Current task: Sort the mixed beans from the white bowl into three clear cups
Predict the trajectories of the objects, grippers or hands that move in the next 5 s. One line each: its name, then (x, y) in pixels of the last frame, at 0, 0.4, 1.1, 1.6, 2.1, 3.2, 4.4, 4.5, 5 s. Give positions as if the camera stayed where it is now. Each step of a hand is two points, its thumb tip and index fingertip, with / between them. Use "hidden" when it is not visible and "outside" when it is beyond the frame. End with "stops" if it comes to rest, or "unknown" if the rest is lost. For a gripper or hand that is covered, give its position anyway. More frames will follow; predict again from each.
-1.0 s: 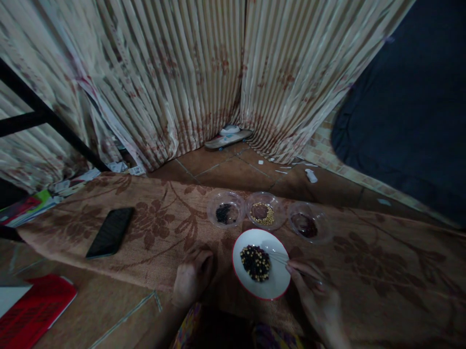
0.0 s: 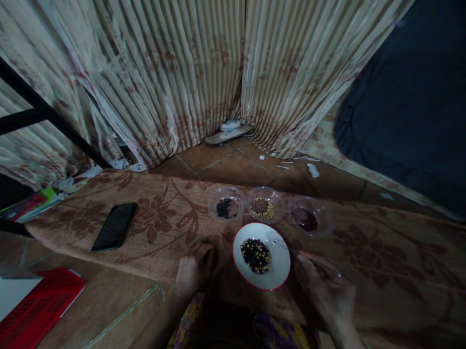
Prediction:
long metal tweezers: (306, 258) (348, 234) (294, 260) stops
right hand: (301, 258)/(301, 257) (344, 230)/(344, 231) (289, 260)/(286, 257) (286, 260)/(283, 259) stops

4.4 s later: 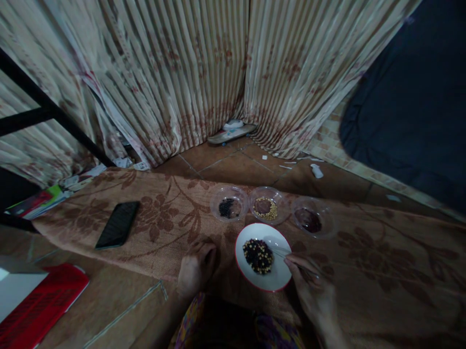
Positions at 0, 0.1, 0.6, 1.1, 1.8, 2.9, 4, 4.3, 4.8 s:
long metal tweezers: (293, 263) (294, 263) (294, 262) (301, 263) (311, 264) (302, 264) (301, 261) (297, 260) (297, 261)

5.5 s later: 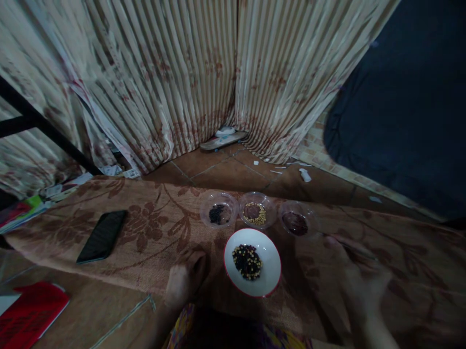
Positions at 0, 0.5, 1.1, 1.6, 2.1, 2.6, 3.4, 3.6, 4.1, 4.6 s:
long metal tweezers: (337, 242) (285, 266) (279, 265) (280, 266) (284, 260) (264, 226) (283, 266) stops
right hand: (325, 240)/(328, 240) (280, 267)/(279, 265) (276, 266)/(274, 265) (276, 267)/(274, 266) (280, 261)/(282, 261) (255, 225)/(255, 223) (278, 268)/(276, 265) stops

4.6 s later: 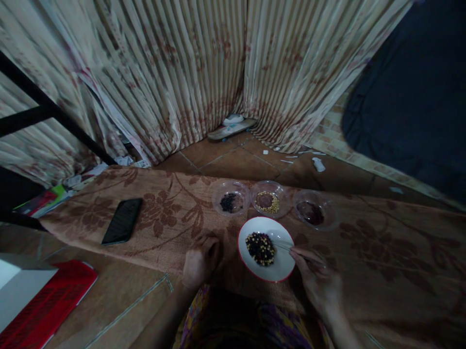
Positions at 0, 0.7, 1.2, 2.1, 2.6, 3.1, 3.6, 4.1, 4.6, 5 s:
long metal tweezers: (299, 255) (355, 231) (303, 255) (300, 256) (299, 255) (322, 252) (344, 239) (296, 251) stops
right hand: (293, 254)/(292, 252) (347, 228)/(347, 229) (297, 255)/(295, 253) (295, 255)/(293, 255) (294, 256)/(292, 254) (313, 249)/(313, 248) (332, 236)/(330, 236) (291, 251)/(287, 250) stops

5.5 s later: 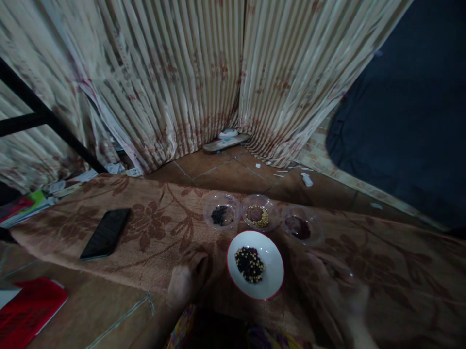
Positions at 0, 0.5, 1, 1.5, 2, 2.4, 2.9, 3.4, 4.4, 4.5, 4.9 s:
long metal tweezers: (320, 259) (311, 257) (281, 263) (279, 264) (279, 264) (287, 259) (291, 230) (293, 271) (293, 273) (299, 266) (294, 227)
right hand: (311, 255)/(312, 255) (304, 255)/(304, 253) (277, 265)/(274, 263) (274, 265)/(272, 263) (274, 265)/(273, 263) (281, 259)/(282, 258) (286, 228)/(287, 227) (291, 271)/(290, 270) (289, 273)/(289, 272) (292, 265)/(293, 263) (291, 226)/(289, 225)

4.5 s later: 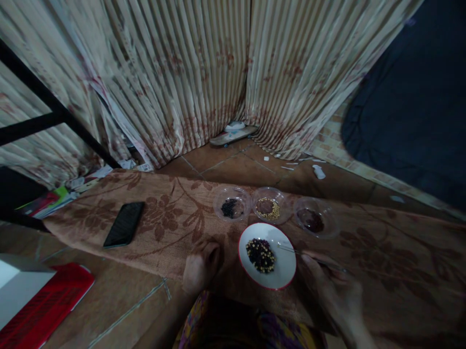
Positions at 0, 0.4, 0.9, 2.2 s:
long metal tweezers: (312, 258) (307, 219) (304, 265) (309, 219)
right hand: (305, 256)/(305, 255) (304, 218)/(302, 217) (303, 265)/(302, 264) (303, 218)/(301, 218)

